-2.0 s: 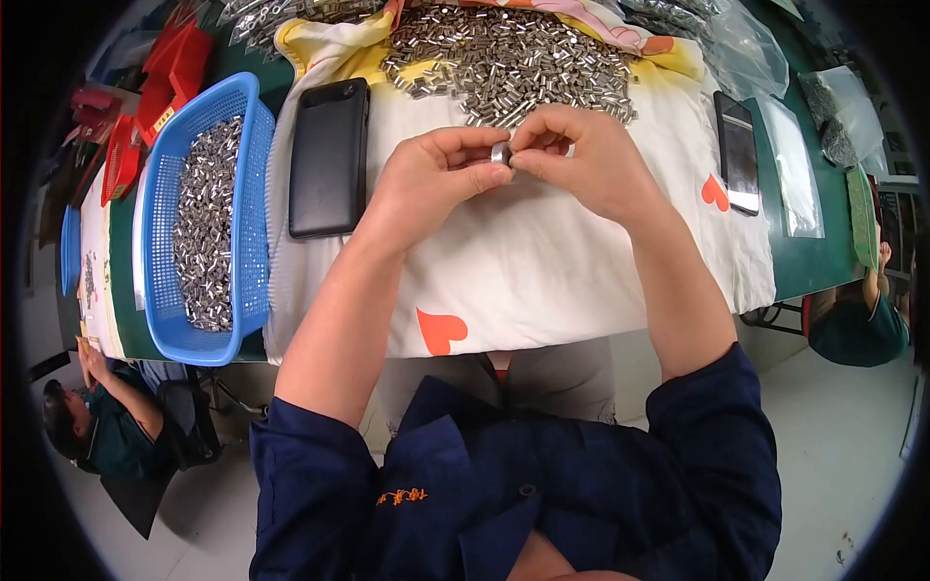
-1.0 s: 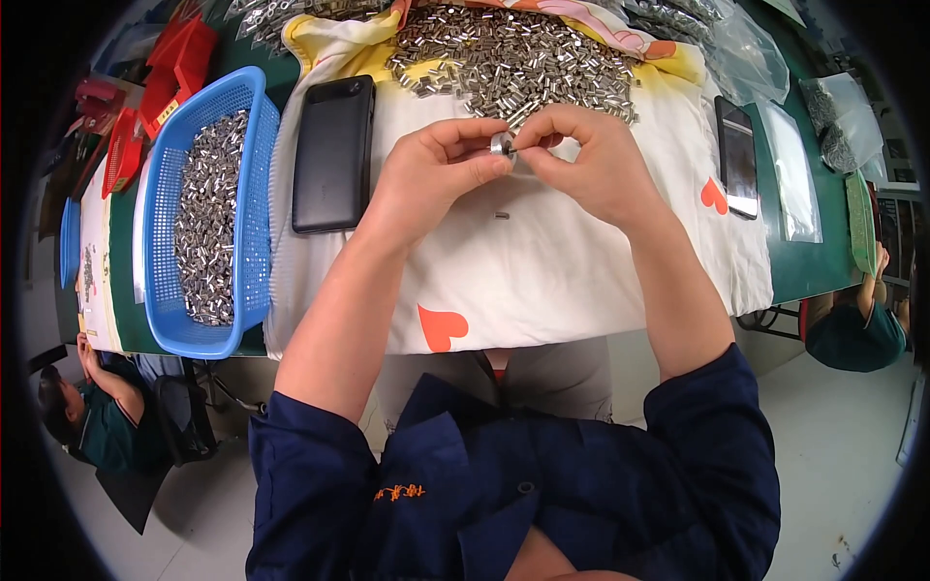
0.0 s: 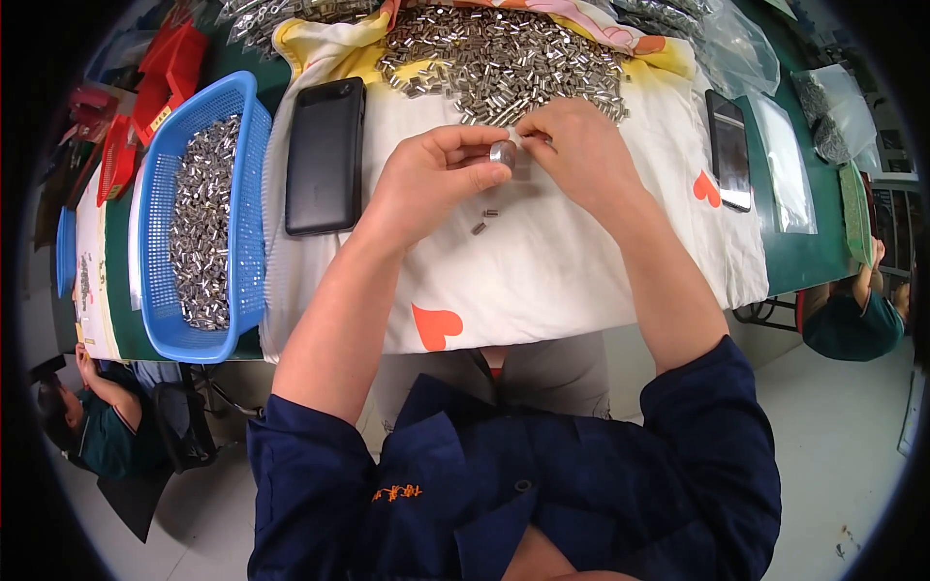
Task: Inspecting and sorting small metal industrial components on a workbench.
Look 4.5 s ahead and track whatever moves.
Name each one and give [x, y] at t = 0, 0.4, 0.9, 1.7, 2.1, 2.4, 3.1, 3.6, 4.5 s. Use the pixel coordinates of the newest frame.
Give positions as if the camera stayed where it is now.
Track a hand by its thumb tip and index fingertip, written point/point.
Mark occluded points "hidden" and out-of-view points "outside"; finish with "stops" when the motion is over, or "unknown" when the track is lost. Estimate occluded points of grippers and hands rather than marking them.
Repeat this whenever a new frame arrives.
round silver ring gauge: [501, 153] [495, 146] [494, 149] [502, 152] [491, 146] [492, 150] [492, 147] [496, 157] [524, 193]
small metal sleeve: [520, 141] [515, 135] [504, 155] [464, 208] stops
small metal sleeve: hidden hidden hidden [530, 137] [503, 149] [501, 153] [503, 152] [509, 146] hidden
left hand: [503, 170]/[504, 139] [491, 161]/[495, 128] [496, 162]/[496, 131] [503, 169]/[505, 136] [492, 154]/[491, 125] [496, 164]/[495, 133] [493, 160]/[494, 131] [497, 171]/[498, 138] [519, 214]/[530, 185]
right hand: [533, 137]/[529, 131] [536, 137]/[534, 130] [521, 155]/[526, 148] [534, 139]/[540, 134] [524, 147]/[517, 140] [516, 158]/[515, 148] [518, 156]/[517, 150] [515, 156]/[518, 144] [505, 124]/[502, 115]

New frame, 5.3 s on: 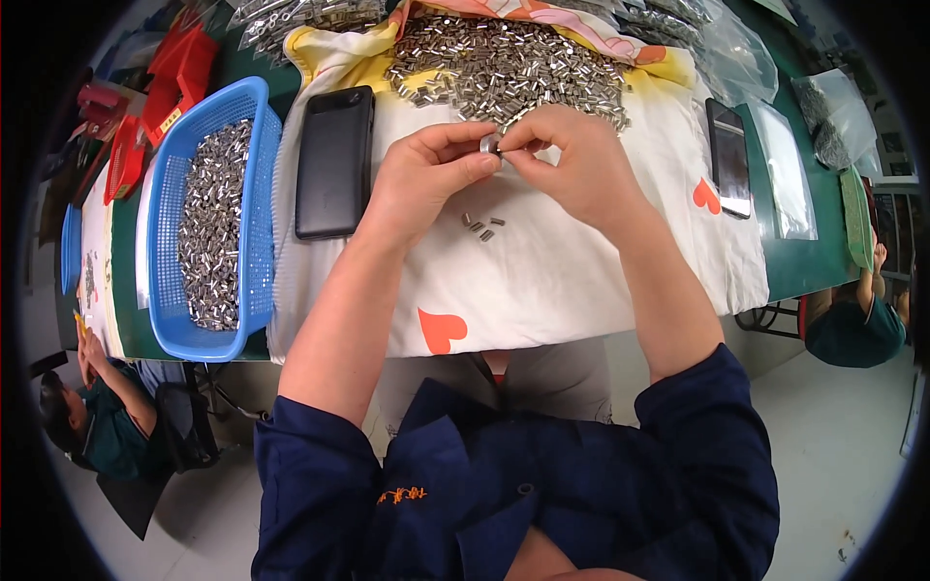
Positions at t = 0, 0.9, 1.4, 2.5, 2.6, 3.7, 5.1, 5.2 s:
round silver ring gauge: [490, 145] [490, 145] [490, 148] [488, 144] [489, 145] [498, 155] [480, 136] [473, 130]
right hand: [515, 155]/[512, 150] [528, 155]/[527, 151] [511, 156]/[509, 145] [530, 143]/[524, 141] [533, 148]/[526, 144] [526, 139]/[524, 135] [509, 152]/[515, 141] [506, 154]/[512, 141]

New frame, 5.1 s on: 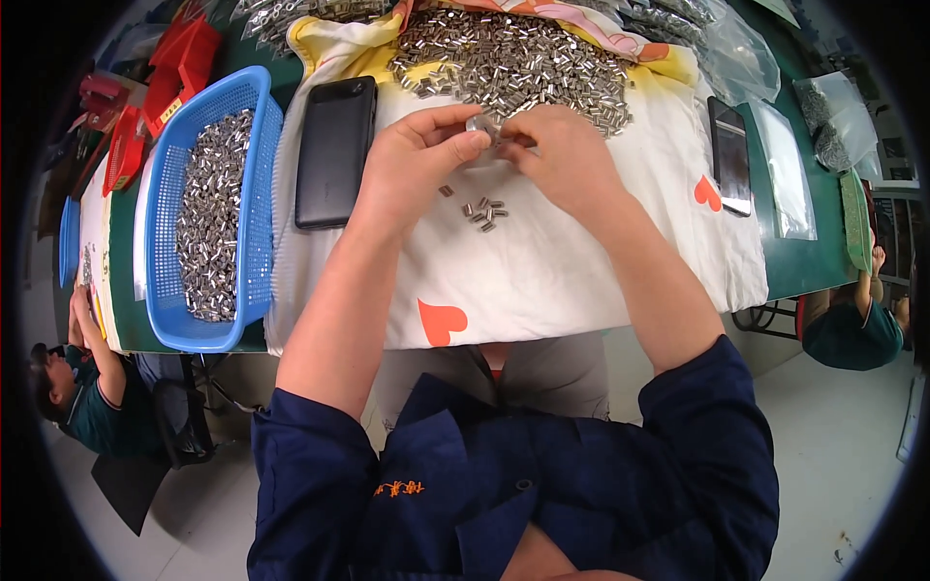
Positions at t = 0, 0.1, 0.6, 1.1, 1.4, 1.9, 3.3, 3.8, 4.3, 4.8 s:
round silver ring gauge: [481, 129] [474, 123] [486, 137] [511, 156] [497, 151] [468, 116] [496, 141] [489, 136] [491, 139] [482, 129]
left hand: [476, 139]/[473, 115] [473, 135]/[467, 111] [489, 149]/[487, 122] [510, 170]/[508, 144] [500, 161]/[502, 135] [464, 123]/[461, 99] [497, 151]/[496, 126] [488, 143]/[486, 120] [494, 152]/[489, 126] [490, 140]/[483, 119]
right hand: [510, 145]/[515, 135] [506, 147]/[512, 135] [511, 144]/[508, 138] [517, 130]/[515, 124] [509, 139]/[504, 134] [503, 153]/[503, 151] [538, 124]/[535, 120] [522, 139]/[516, 132] [517, 145]/[515, 140] [514, 127]/[510, 124]

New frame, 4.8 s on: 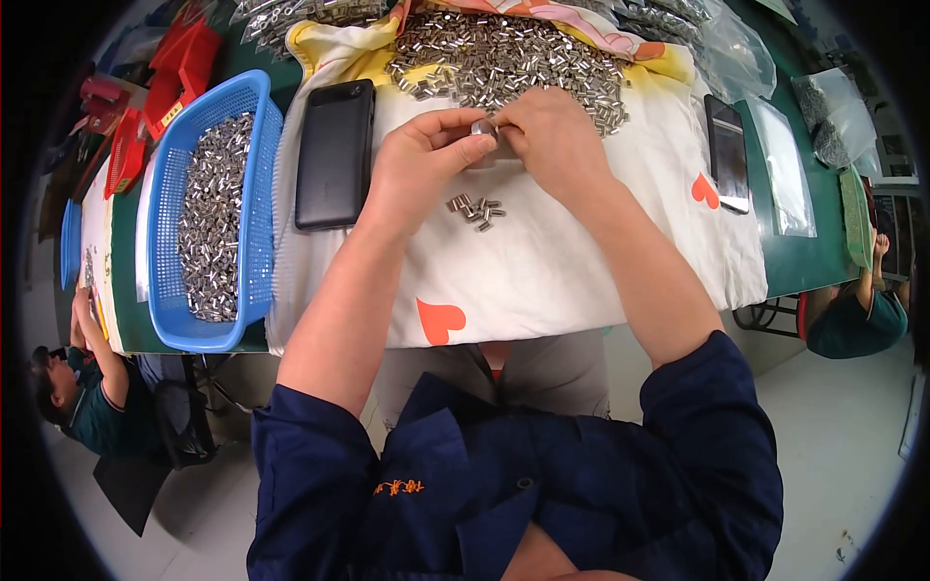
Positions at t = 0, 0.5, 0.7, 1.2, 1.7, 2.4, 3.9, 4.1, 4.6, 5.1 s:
round silver ring gauge: [482, 131] [486, 134] [485, 136] [497, 146] [483, 130] [491, 148] [493, 146] [501, 150] [490, 136] [488, 139]
left hand: [490, 141]/[483, 120] [488, 145]/[484, 120] [490, 148]/[486, 124] [496, 159]/[493, 130] [483, 142]/[481, 114] [496, 159]/[494, 131] [495, 156]/[493, 128] [500, 163]/[500, 135] [493, 148]/[491, 123] [493, 151]/[489, 124]
right hand: [514, 128]/[510, 126] [512, 140]/[509, 135] [508, 142]/[506, 135] [516, 139]/[514, 130] [520, 134]/[516, 128] [516, 148]/[515, 140] [518, 145]/[513, 135] [533, 118]/[530, 108] [524, 128]/[520, 121] [513, 142]/[511, 132]

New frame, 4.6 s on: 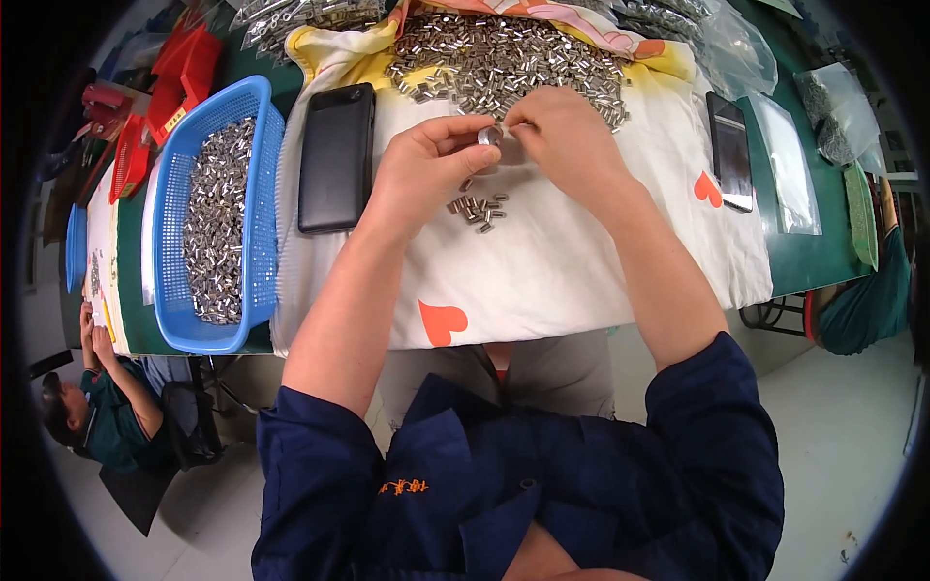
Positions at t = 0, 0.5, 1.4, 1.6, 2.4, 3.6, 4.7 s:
round silver ring gauge: [490, 138] [487, 140] [507, 157] [486, 135] [493, 143] [489, 138] hidden
left hand: [493, 150]/[491, 125] [493, 152]/[488, 126] [505, 171]/[510, 144] [487, 147]/[487, 121] stops
right hand: [524, 129]/[520, 122] [512, 143]/[511, 133] [527, 133]/[520, 128] [526, 125]/[519, 120] [518, 145]/[515, 137] [510, 142]/[509, 131] [530, 134]/[528, 133]

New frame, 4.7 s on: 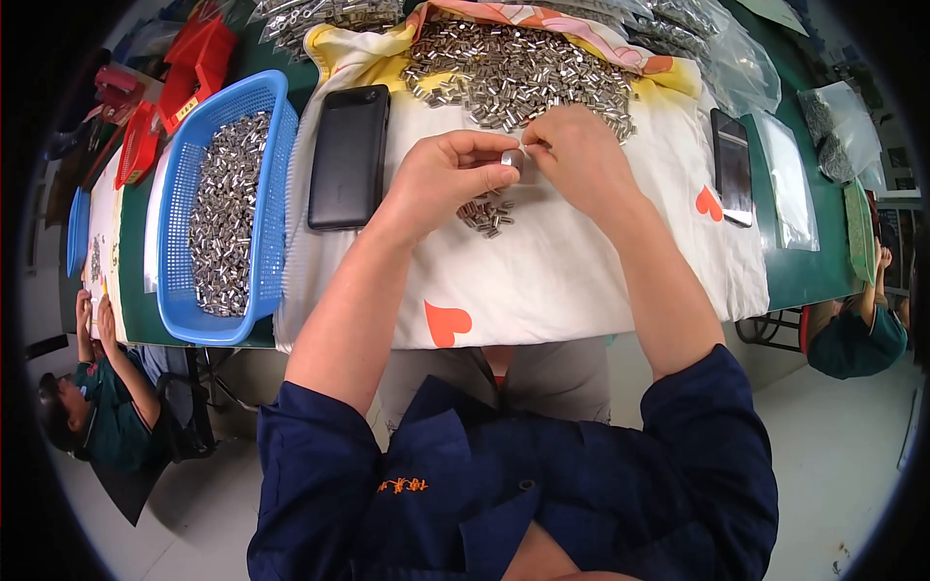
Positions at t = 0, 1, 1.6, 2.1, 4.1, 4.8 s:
round silver ring gauge: hidden [499, 142] [498, 143] [512, 159] [501, 147] [502, 150]
right hand: [538, 142]/[536, 141] [521, 146]/[518, 138] [522, 149]/[520, 141] [536, 127]/[535, 120] [542, 138]/[542, 133] [526, 156]/[524, 152]

